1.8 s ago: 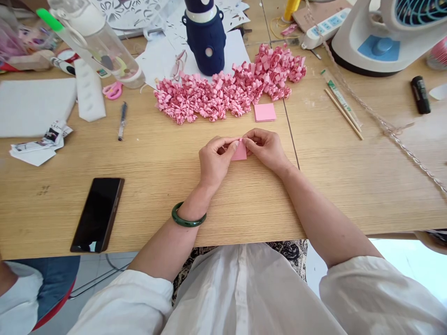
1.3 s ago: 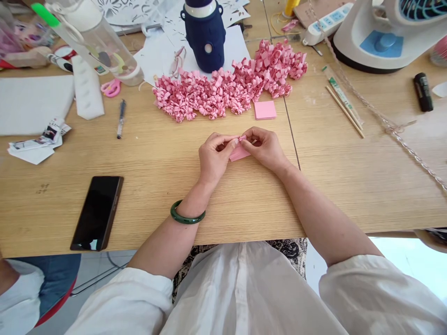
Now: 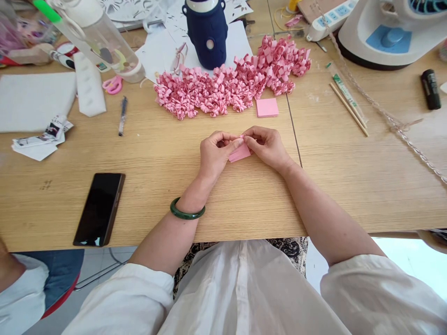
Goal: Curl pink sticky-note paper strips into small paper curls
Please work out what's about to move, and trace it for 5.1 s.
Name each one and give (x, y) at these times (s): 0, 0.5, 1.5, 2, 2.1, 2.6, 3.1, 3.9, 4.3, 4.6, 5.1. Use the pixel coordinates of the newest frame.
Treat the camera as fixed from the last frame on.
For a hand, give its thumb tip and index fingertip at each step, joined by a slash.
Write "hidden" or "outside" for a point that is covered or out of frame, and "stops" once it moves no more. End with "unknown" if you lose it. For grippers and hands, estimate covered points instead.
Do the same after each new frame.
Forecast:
pink sticky-note sheet cut into strips: (240, 152) (240, 153) (242, 147) (241, 151) (241, 149) (239, 152) (239, 139) (243, 145) (242, 144) (246, 146) (244, 151)
left hand: (243, 140)/(238, 140) (242, 135)/(237, 138) (241, 134)/(242, 137) (239, 139)/(239, 140) (239, 138)/(239, 139) (239, 141)/(238, 142) (226, 124)/(225, 123) (241, 137)/(241, 134) (238, 133)/(240, 133) (240, 137)/(242, 137) (237, 143)/(241, 141)
right hand: (243, 138)/(241, 142) (240, 138)/(243, 144) (243, 137)/(247, 143) (242, 134)/(244, 140) (241, 136)/(244, 142) (243, 139)/(241, 143) (248, 126)/(250, 133) (242, 135)/(245, 138) (244, 135)/(245, 139) (244, 133)/(245, 137) (241, 139)/(243, 144)

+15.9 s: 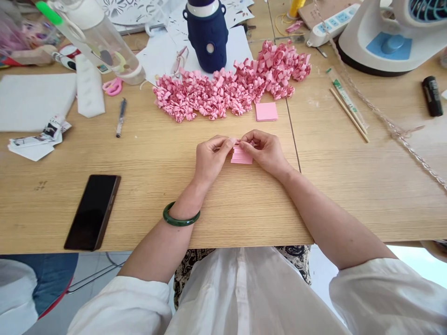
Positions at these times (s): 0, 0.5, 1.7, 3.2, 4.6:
left hand: (236, 137)/(239, 143) (236, 143)/(239, 147) (236, 144)/(235, 149) (240, 144)/(234, 129) (237, 140)/(237, 142)

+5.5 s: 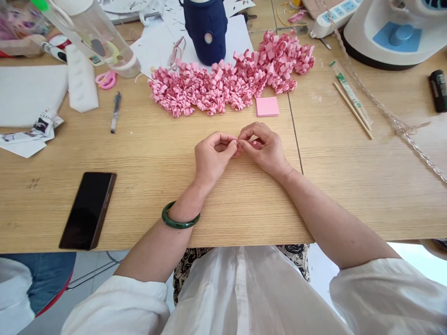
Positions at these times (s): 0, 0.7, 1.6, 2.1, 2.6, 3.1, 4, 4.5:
pink sticky-note sheet cut into strips: (244, 146) (248, 142) (256, 140) (245, 148) (243, 150) (252, 142) (259, 139) (256, 142)
left hand: (236, 142)/(236, 142) (233, 138)/(235, 139) (240, 140)/(245, 138) (238, 135)/(236, 141) (235, 139)/(237, 142) (233, 138)/(236, 143) (240, 142)/(248, 139) (241, 140)/(244, 145)
right hand: (239, 141)/(242, 144) (236, 136)/(235, 139) (244, 134)/(245, 138) (235, 137)/(241, 140) (238, 140)/(239, 141) (238, 140)/(238, 142) (242, 136)/(247, 137) (244, 139)/(245, 141)

